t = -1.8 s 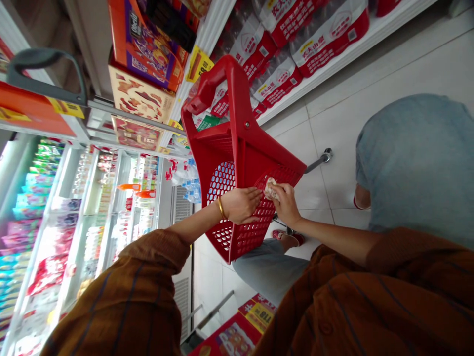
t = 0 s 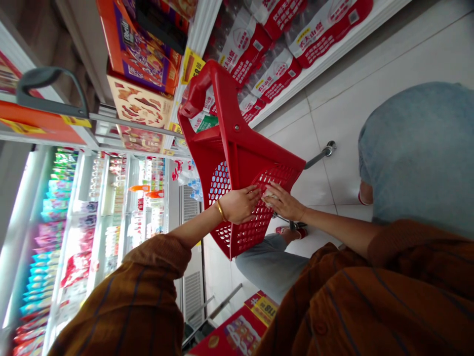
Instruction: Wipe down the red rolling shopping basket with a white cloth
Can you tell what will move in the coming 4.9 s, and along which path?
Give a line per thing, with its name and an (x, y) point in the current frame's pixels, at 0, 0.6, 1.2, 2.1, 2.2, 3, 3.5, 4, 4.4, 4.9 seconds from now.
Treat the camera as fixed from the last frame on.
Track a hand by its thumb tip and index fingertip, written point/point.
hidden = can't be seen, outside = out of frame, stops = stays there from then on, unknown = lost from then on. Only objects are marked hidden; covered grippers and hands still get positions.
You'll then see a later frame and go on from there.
red rolling shopping basket: (235, 166) (236, 162) (235, 163) (239, 163) (240, 161) (243, 152) (240, 150) (240, 153) (238, 155) (238, 161)
small white cloth: (269, 195) (272, 192) (265, 188) (277, 186) (276, 182) (272, 167) (273, 167) (271, 166) (271, 165) (270, 158)
left hand: (256, 217)/(260, 201) (256, 215)/(258, 200) (256, 213)/(257, 198) (252, 205)/(257, 188) (253, 201)/(261, 182) (265, 195)/(268, 171) (261, 192)/(262, 173) (259, 189)/(260, 171) (257, 184)/(259, 172) (264, 175)/(270, 163)
right hand: (271, 206)/(264, 200) (277, 199)/(264, 197) (272, 198)/(258, 197) (281, 194)/(269, 191) (279, 192)/(267, 189) (272, 175)/(266, 174) (274, 173)/(268, 170) (274, 174)/(266, 170) (274, 174)/(265, 168) (273, 168)/(268, 155)

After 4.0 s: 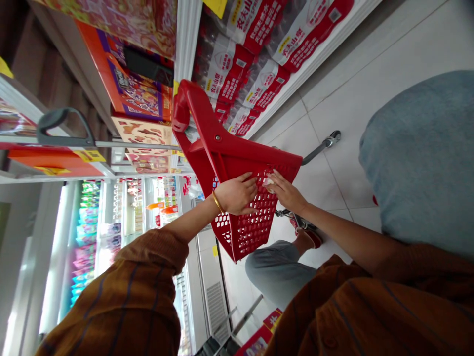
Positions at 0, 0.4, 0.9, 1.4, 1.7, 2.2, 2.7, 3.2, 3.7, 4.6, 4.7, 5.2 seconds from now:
red rolling shopping basket: (234, 176) (233, 178) (234, 183) (234, 184) (233, 186) (231, 188) stops
small white cloth: (269, 183) (268, 183) (267, 176) (277, 183) (266, 175) (264, 177) (259, 177) (270, 184) (257, 179) (256, 176) (247, 176) (257, 178)
left hand: (257, 212)/(258, 191) (256, 206)/(257, 192) (262, 194)/(267, 180) (262, 191)/(264, 182) (262, 187)/(264, 174) (254, 187)/(256, 178) (257, 187)/(257, 177) (259, 194)/(261, 184) (258, 194)/(257, 182) (251, 193)/(249, 179) (251, 192)/(249, 178) (255, 195)/(248, 181)
right hand: (273, 190)/(264, 187) (272, 191)/(262, 186) (271, 185)/(263, 174) (284, 190)/(274, 179) (271, 184)/(267, 171) (267, 184)/(260, 171) (261, 185)/(256, 173) (271, 192)/(265, 182) (261, 190)/(256, 178) (261, 185)/(252, 173) (254, 185)/(246, 172) (260, 186)/(252, 175)

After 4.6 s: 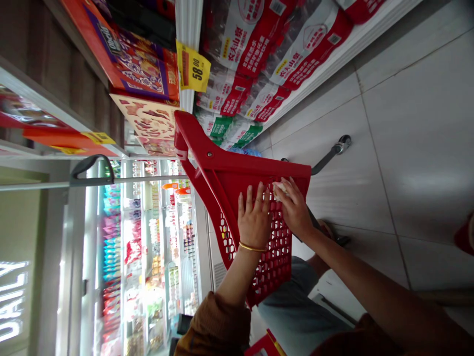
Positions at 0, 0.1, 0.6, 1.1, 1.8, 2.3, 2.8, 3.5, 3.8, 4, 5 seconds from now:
red rolling shopping basket: (246, 204) (245, 203) (245, 203) (246, 204) (247, 203) (245, 209) (242, 213) (249, 216) stops
small white cloth: (279, 189) (268, 189) (280, 189) (280, 187) (280, 185) (268, 187) (251, 190) (240, 193) (244, 188) (250, 188) (229, 188)
left hand: (270, 209)/(269, 190) (271, 208)/(269, 189) (275, 211)/(268, 192) (270, 212)/(264, 191) (268, 213)/(258, 193) (269, 220)/(260, 197) (271, 229)/(261, 206) (249, 215)/(241, 194) (243, 216)/(238, 195) (239, 221)/(237, 199) (241, 225)/(225, 203)
right hand: (284, 200)/(275, 186) (275, 199)/(267, 186) (282, 199)/(274, 186) (284, 197)/(278, 181) (285, 194)/(275, 179) (273, 195)/(263, 180) (258, 202)/(242, 193) (248, 204)/(233, 192) (249, 199)/(235, 188) (256, 198)/(243, 187) (236, 202)/(221, 191)

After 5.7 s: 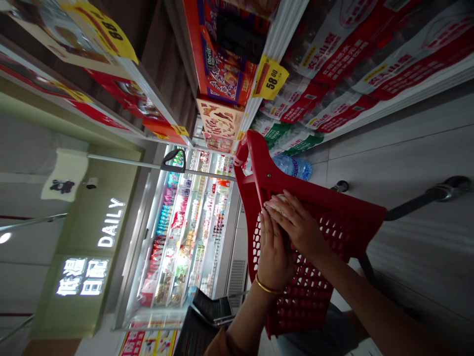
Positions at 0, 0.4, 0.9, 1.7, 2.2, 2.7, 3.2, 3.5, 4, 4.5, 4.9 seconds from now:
red rolling shopping basket: (299, 237) (300, 239) (305, 241) (305, 238) (301, 240) (297, 237) (293, 234) (293, 232) stops
small white cloth: (276, 204) (280, 204) (283, 183) (294, 180) (305, 180) (319, 188) (318, 189) (321, 186) (334, 198) (331, 194) (354, 204)
left hand: (286, 243)/(275, 215) (287, 244)/(275, 218) (283, 205)/(274, 175) (290, 201)/(287, 170) (297, 195)/(302, 169) (297, 191)/(301, 171) (306, 192)/(309, 176) (311, 189)/(310, 175) (309, 193)/(309, 179) (317, 193)/(317, 180) (318, 198)/(321, 185)
right hand: (278, 222)/(267, 206) (284, 218)/(276, 201) (287, 197)/(275, 178) (294, 189)/(287, 168) (306, 191)/(299, 170) (319, 198)/(315, 178) (320, 198)/(314, 179) (319, 196)/(314, 177) (334, 204)/(330, 186) (331, 204)/(329, 185) (352, 213)/(350, 194)

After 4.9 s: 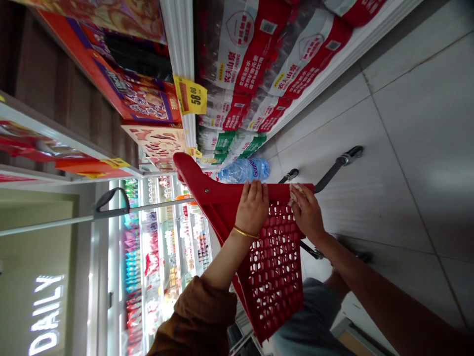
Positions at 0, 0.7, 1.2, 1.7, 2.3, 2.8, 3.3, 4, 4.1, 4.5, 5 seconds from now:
small white cloth: (295, 193) (290, 193) (299, 192) (296, 192) (298, 187) (286, 189) (283, 187) (271, 186) (270, 186) (250, 187) (246, 192)
left hand: (266, 198)/(265, 184) (278, 201)/(277, 186) (280, 199)/(278, 184) (282, 195)/(281, 184) (282, 196)/(280, 183) (277, 194)/(276, 181) (262, 193)/(263, 181) (245, 198)/(242, 178) (243, 199)/(241, 179) (239, 194)/(241, 181) (231, 198)/(236, 183)
right hand: (296, 200)/(289, 185) (292, 203)/(285, 189) (300, 199)/(293, 184) (301, 198)/(293, 184) (301, 195)/(294, 181) (290, 195)/(282, 181) (287, 195)/(279, 180) (274, 193)/(265, 178) (272, 193)/(264, 178) (253, 199)/(242, 181) (250, 197)/(240, 180)

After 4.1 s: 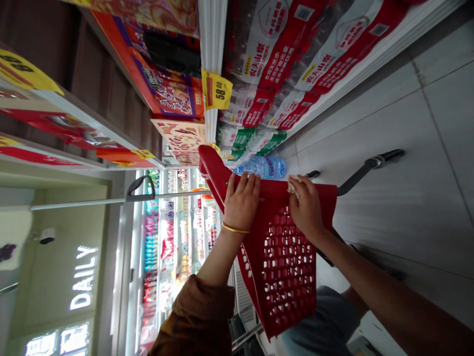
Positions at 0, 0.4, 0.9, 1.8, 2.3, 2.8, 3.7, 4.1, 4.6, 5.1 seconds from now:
red rolling shopping basket: (267, 237) (268, 239) (268, 240) (268, 243) (268, 246) (256, 257) (234, 276) (238, 280) (236, 302) (244, 316)
small white cloth: (292, 185) (271, 185) (267, 189) (229, 189) (220, 201) (235, 203) (229, 200) (224, 227) (225, 264) (232, 282)
left hand: (262, 196)/(261, 175) (258, 190)/(261, 178) (250, 194)/(257, 179) unknown
right hand: (293, 193)/(286, 177) (273, 197)/(264, 177) (270, 194)/(261, 176) (234, 195)/(219, 179) (231, 210)/(212, 200) (241, 226)/(226, 214) (235, 223)/(231, 196) (232, 252)/(229, 223) (236, 290)/(232, 258) (236, 301)/(231, 266)

